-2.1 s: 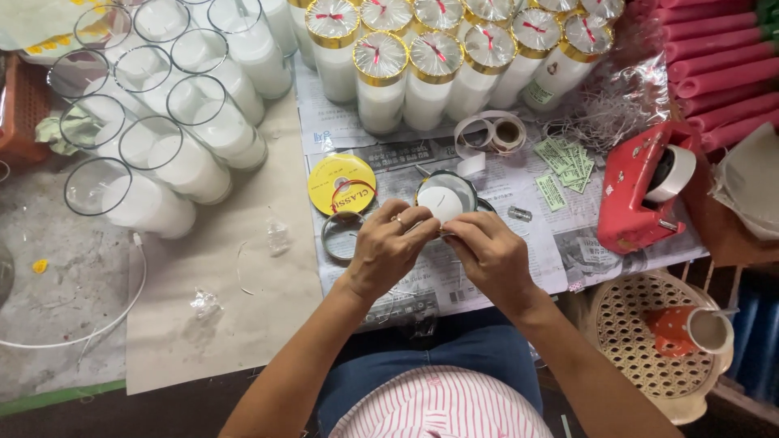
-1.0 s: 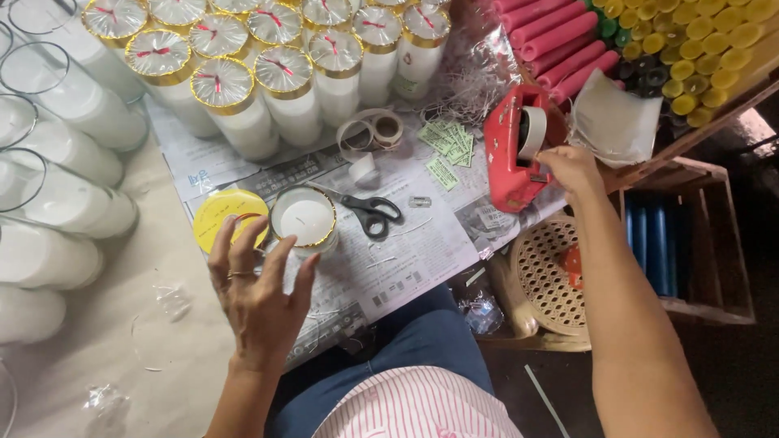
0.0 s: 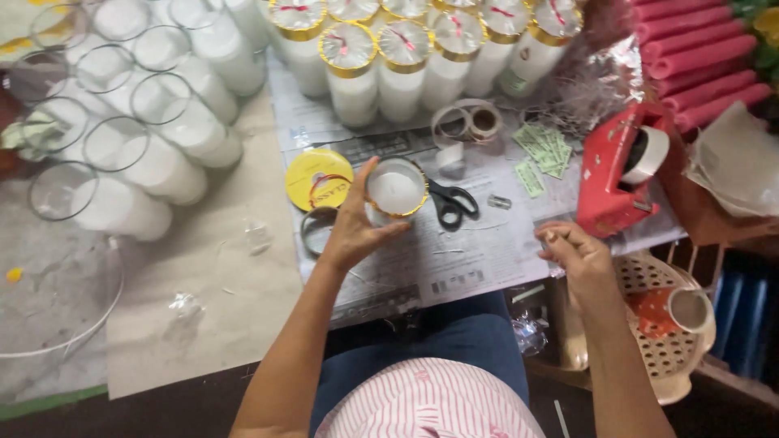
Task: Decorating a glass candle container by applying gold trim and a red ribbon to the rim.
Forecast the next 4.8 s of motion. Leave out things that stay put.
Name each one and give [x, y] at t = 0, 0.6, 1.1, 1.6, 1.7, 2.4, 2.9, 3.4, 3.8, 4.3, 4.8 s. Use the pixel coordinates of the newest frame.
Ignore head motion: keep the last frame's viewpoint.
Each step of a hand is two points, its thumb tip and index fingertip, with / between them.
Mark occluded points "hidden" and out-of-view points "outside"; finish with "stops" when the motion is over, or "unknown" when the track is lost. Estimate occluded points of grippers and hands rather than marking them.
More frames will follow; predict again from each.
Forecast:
strip of clear tape: [540, 243] [406, 240] [410, 252] [405, 224] [403, 224] [401, 211] [397, 216] hidden hidden hidden hidden
strip of clear tape: hidden hidden hidden hidden hidden hidden hidden hidden hidden [659, 173] [591, 240]
left hand: [411, 230]/[374, 158] [405, 262]/[389, 244] [397, 251]/[393, 252] [384, 225]/[378, 225] [382, 224]/[376, 223] [377, 203]/[369, 199] [387, 221]/[391, 216] [399, 217]/[389, 221] [410, 239]/[362, 161] [427, 239]/[344, 186] [409, 250]/[361, 193]
right hand: [547, 234]/[542, 233] [422, 233]/[418, 248] [445, 273]/[430, 228] [426, 222]/[431, 219] [424, 222]/[430, 220] [426, 208]/[436, 199] [410, 224]/[406, 221] [417, 216]/[409, 209] [671, 186]/[667, 190] [662, 173]/[662, 176] [603, 223]/[608, 228]

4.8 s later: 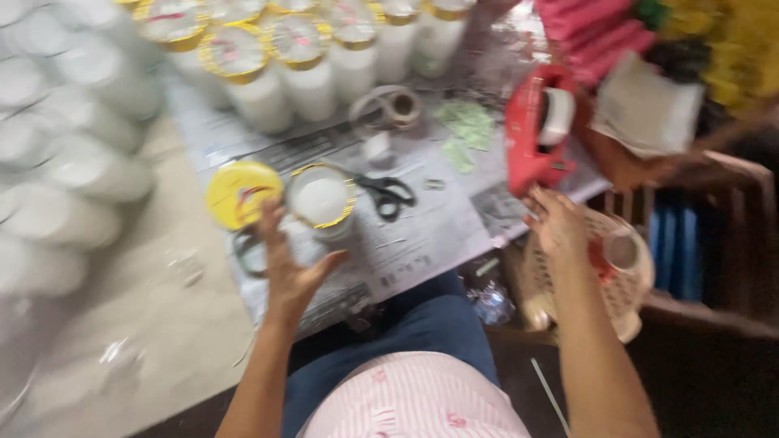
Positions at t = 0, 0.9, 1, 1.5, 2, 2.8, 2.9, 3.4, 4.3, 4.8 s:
strip of clear tape: [526, 207] [322, 251] [328, 256] [334, 254] [324, 237] [329, 228] hidden hidden hidden hidden
strip of clear tape: hidden hidden hidden hidden hidden hidden hidden hidden [564, 194] [494, 221]
left hand: [343, 254]/[280, 205] [329, 280]/[307, 258] [316, 268]/[309, 269] [306, 264]/[303, 264] [302, 238]/[297, 237] [296, 216]/[288, 215] [298, 231]/[293, 234] [330, 225]/[322, 233] [265, 264]/[258, 248] [343, 242]/[309, 165]
right hand: [533, 189]/[539, 193] [337, 241]/[341, 256] [350, 235]/[346, 250] [363, 255]/[363, 254] [345, 235]/[350, 233] [363, 214]/[365, 207] [353, 234]/[350, 232] [336, 226]/[336, 222] [570, 191]/[571, 189] [506, 209]/[500, 206]

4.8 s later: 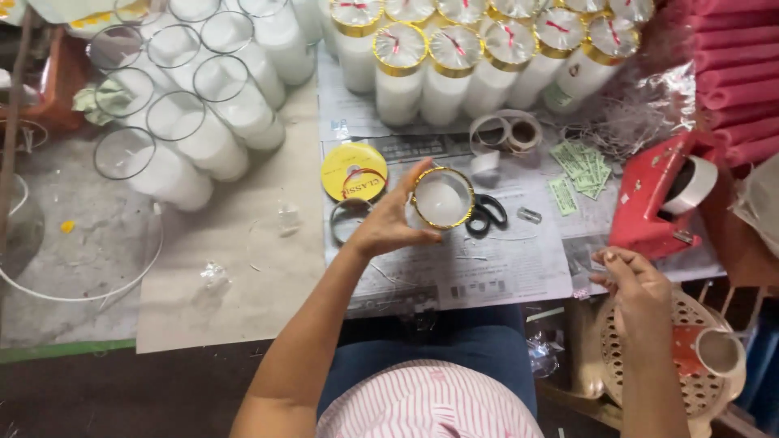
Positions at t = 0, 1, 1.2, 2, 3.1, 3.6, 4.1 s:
strip of clear tape: [588, 268] [477, 244] [454, 247] [441, 267] [440, 228] [440, 226] hidden
left hand: [441, 240]/[430, 161] [424, 244]/[385, 191] [381, 243]/[382, 229] [430, 267]/[427, 264] [424, 223]/[417, 221] [408, 210]/[402, 213] [437, 220]/[434, 228]
right hand: [606, 260]/[599, 255] [502, 242]/[491, 247] [472, 243]/[468, 255] [461, 275]/[455, 260] [453, 231]/[465, 227] [473, 220]/[481, 217] [446, 229]/[442, 226]

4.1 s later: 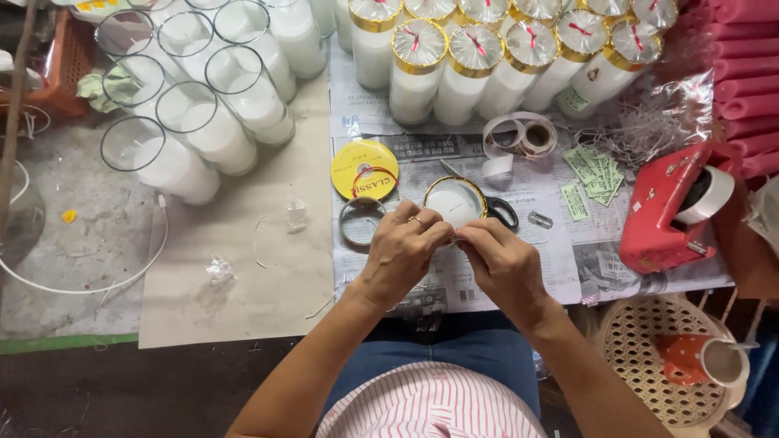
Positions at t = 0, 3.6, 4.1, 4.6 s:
right hand: [458, 237]/[454, 235] outside outside outside

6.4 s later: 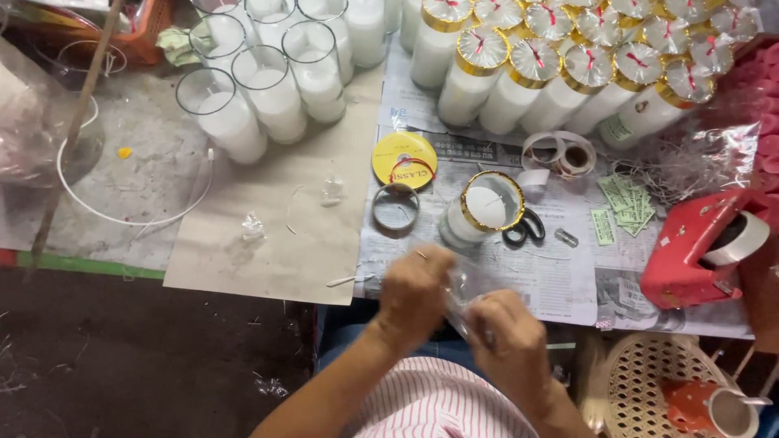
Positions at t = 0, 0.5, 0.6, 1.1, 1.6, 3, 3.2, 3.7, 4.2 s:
white glass candle with gold trim: [483, 208] [483, 208] [483, 208] [483, 208] [483, 208] [499, 228] [483, 233] [492, 223] [492, 205]
clear plastic bag: [463, 292] [478, 315] [471, 306] [432, 268] [417, 255] [453, 249] [441, 247] [452, 236] [455, 234]
left hand: [436, 268]/[446, 263] [491, 349]/[504, 354] [485, 342]/[481, 352] [421, 229]/[410, 233] [380, 251]/[409, 236] [454, 238]/[472, 201] [451, 211]/[463, 189] [461, 209]/[464, 199] [446, 204]/[437, 193]
right hand: [475, 311]/[475, 318] [465, 280]/[478, 272] [475, 273]/[483, 261] [443, 333]/[457, 318] [496, 250]/[515, 213] [495, 255]/[535, 199] [479, 258]/[493, 200] [478, 243]/[506, 187] [513, 207]/[525, 166]

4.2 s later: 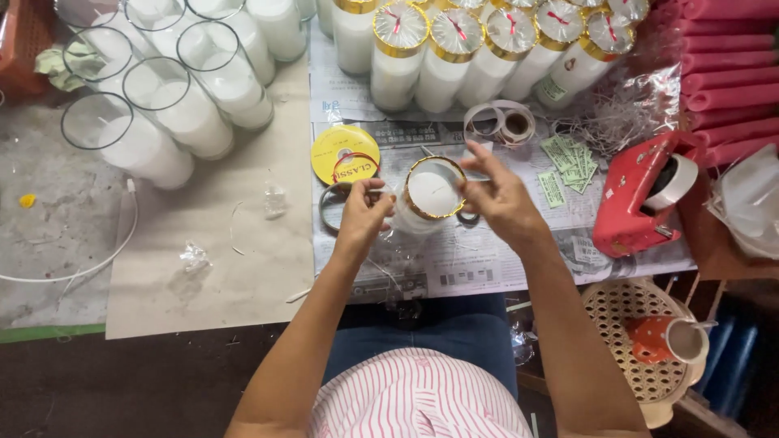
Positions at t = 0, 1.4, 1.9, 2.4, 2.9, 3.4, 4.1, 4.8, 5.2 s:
white glass candle with gold trim: [430, 195] [430, 195] [430, 195] [430, 195] [430, 195] [430, 195] [452, 191] [402, 210] [418, 221]
clear plastic bag: [408, 225] [452, 174] [455, 169] [440, 163] [461, 160] [460, 162] [455, 191] [396, 208] [396, 222]
thin greenish tape roll: [337, 207] [338, 206] [319, 191] [287, 206] stops
left hand: [393, 197]/[383, 186] [344, 226]/[345, 226] [326, 218]/[325, 224] [448, 212]/[440, 188] [430, 195]/[417, 187] [416, 217]/[399, 200] [478, 121]/[463, 137] [340, 129]/[349, 165] [311, 186]/[314, 196]
right hand: [455, 193]/[462, 148] [513, 164]/[509, 149] [524, 164]/[518, 158] [471, 164]/[456, 127] [470, 125]/[468, 124] [572, 189]/[563, 184] [467, 269]/[482, 228] [478, 230]/[477, 230] [484, 216]/[484, 211]

